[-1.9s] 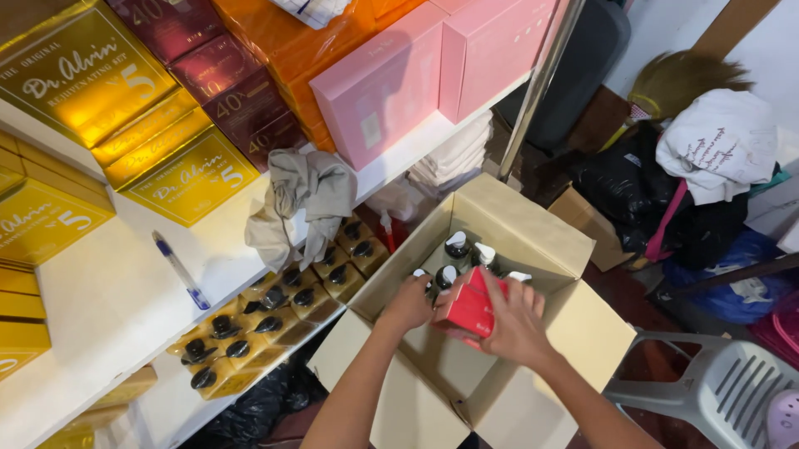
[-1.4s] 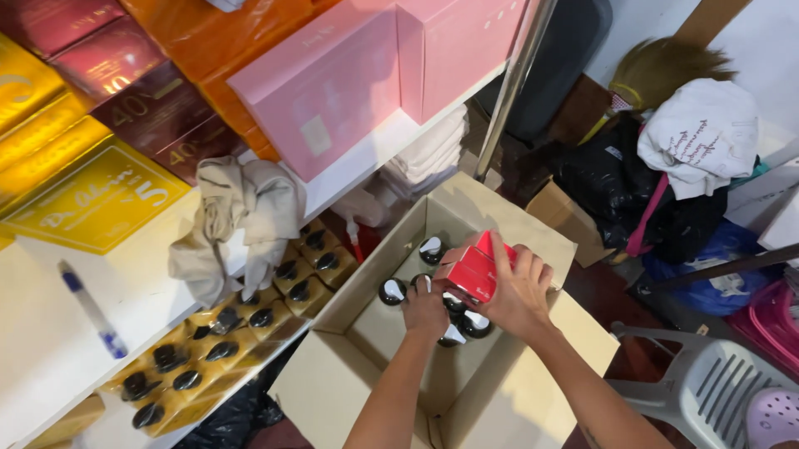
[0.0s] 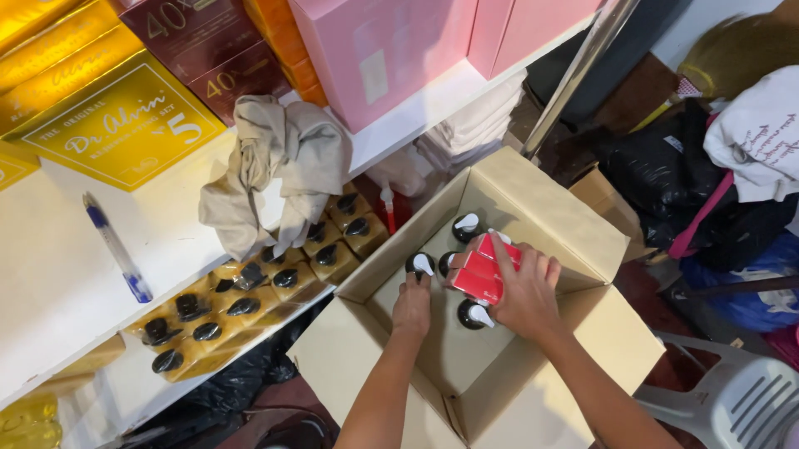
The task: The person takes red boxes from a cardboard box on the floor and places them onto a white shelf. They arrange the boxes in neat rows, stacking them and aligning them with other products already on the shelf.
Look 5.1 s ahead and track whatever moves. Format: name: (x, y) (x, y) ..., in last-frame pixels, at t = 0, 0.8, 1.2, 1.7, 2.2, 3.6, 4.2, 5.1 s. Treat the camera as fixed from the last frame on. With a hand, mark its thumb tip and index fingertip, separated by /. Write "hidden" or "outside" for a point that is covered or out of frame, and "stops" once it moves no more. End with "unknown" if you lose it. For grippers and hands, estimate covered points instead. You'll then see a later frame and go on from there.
bunch of red boxes: (484, 268) (533, 276) (530, 288) (486, 304) (482, 302) (480, 322) (470, 320) (482, 347)
dark bottle with white pump: (419, 267) (425, 334) stops
dark bottle with white pump: (474, 314) (484, 307) (463, 306) (434, 306) hidden (440, 348) stops
left hand: (419, 304)/(425, 277) (507, 331)/(484, 298) (470, 316)/(464, 307) (438, 316)/(427, 304) (459, 319)/(442, 273) (443, 290)/(446, 279) (451, 297)/(459, 266) (463, 318)/(461, 273)
right hand: (492, 307)/(497, 235) (525, 310)/(567, 239) (525, 325)/(554, 253) (461, 330)/(511, 274) (472, 337)/(501, 276) (462, 352)/(501, 296) (456, 350)/(483, 294) (490, 323)/(529, 278)

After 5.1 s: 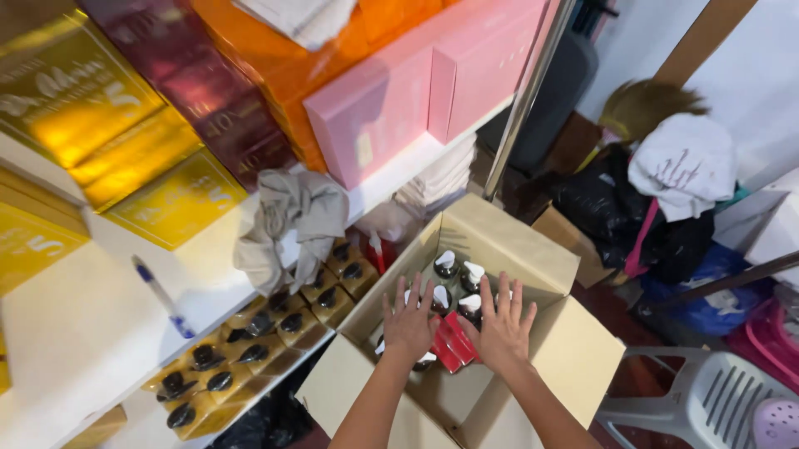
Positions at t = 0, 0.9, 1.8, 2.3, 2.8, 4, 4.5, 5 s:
left hand: (436, 320)/(429, 280) (62, 142)/outside unknown
right hand: (459, 320)/(486, 276) (178, 174)/(162, 12) unknown

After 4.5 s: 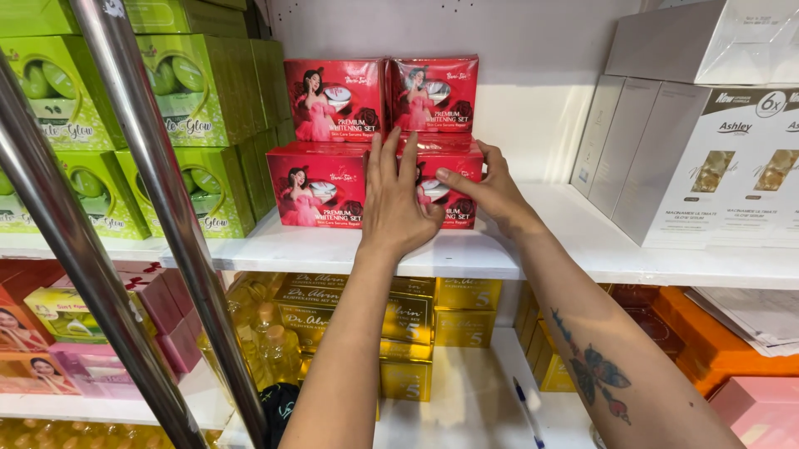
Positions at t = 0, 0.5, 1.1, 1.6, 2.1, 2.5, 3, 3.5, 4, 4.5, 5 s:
bunch of red whitening set boxes: (442, 183) (438, 188) (453, 203) (530, 265) outside (485, 435) (465, 428) stops
blue ballpoint pen: (528, 413) (528, 413) (528, 413) (528, 413) (528, 413) (528, 413) (528, 413) (528, 413) (545, 428) (536, 444) (522, 440)
left hand: (429, 203)/(410, 132) (422, 162)/(388, 119) (436, 171)/(424, 150) (494, 268)/(454, 180) outside/(456, 374) outside/(448, 442) outside/(418, 422) outside/(425, 399) outside outside outside
right hand: (441, 173)/(468, 144) (436, 195)/(480, 135) (461, 216)/(497, 148) (539, 297)/(594, 187) outside/(562, 391) outside/(523, 417) outside/(529, 419) outside/(490, 418) outside outside outside

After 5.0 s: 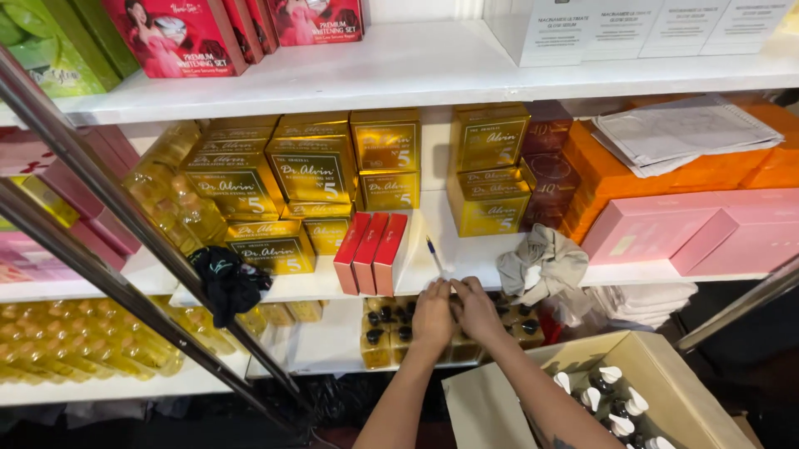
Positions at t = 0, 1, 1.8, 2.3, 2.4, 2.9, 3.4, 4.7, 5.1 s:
blue ballpoint pen: (439, 264) (306, 251) (345, 267) (328, 261) (322, 261) (287, 264) stops
left hand: (451, 313)/(446, 282) (307, 273)/(304, 259) (330, 278)/(335, 278) (325, 269)/(320, 253) (315, 252)/(306, 231) (232, 96)/(197, 52) (284, 28)/outside (305, 4)/outside (307, 14)/outside
right hand: (454, 306)/(453, 281) (318, 302)/(319, 269) (353, 281)/(365, 249) (337, 277)/(345, 242) (334, 271)/(343, 232) (296, 169)/(300, 111) (308, 26)/outside outside outside

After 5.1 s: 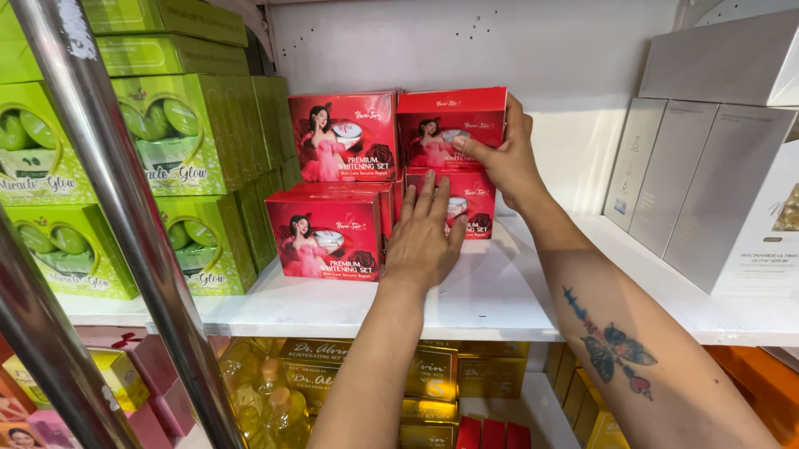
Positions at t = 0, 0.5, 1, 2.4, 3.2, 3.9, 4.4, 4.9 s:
bunch of red whitening set boxes: (493, 435) (493, 435) (493, 435) (493, 435) (493, 435) (493, 435) outside outside
bunch of red whitening set boxes: (452, 128) (537, 122) (473, 207) (476, 220) (540, 250) outside outside outside
left hand: (463, 219)/(443, 176) (446, 190)/(421, 151) (448, 217)/(438, 162) (447, 210)/(446, 171) (439, 203)/(443, 157) outside/(522, 445) outside outside
right hand: (456, 143)/(493, 95) (564, 128)/(543, 123) (476, 212)/(508, 172) (478, 220)/(500, 181) (548, 278)/(633, 199) outside outside outside

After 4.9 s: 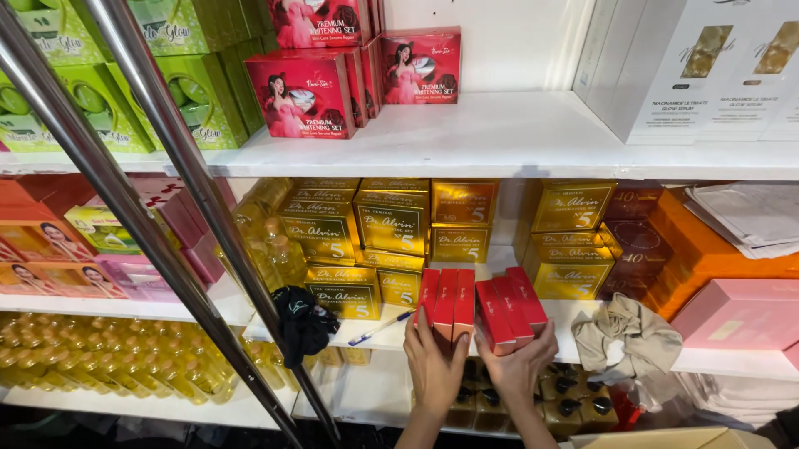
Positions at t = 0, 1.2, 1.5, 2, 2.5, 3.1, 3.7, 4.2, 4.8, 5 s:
bunch of red whitening set boxes: (447, 301) (453, 305) (464, 299) stops
bunch of red whitening set boxes: (320, 22) (320, 22) (320, 22) (320, 22) (320, 22) outside outside outside (330, 4) (332, 5)
left hand: (468, 338)/(419, 308) (468, 331)/(435, 290) (456, 297)/(426, 257) (384, 116)/(334, 63) (309, 12)/outside (318, 1)/outside (323, 25)/(296, 3) (311, 2)/(317, 12) (307, 7)/(316, 14) (311, 8)/(320, 14)
right hand: (482, 335)/(557, 322) (489, 344)/(549, 303) (496, 341)/(575, 293) (446, 203)/(525, 106) (386, 96)/outside (338, 15)/outside (335, 21)/outside (331, 13)/outside (336, 19)/outside (340, 20)/outside

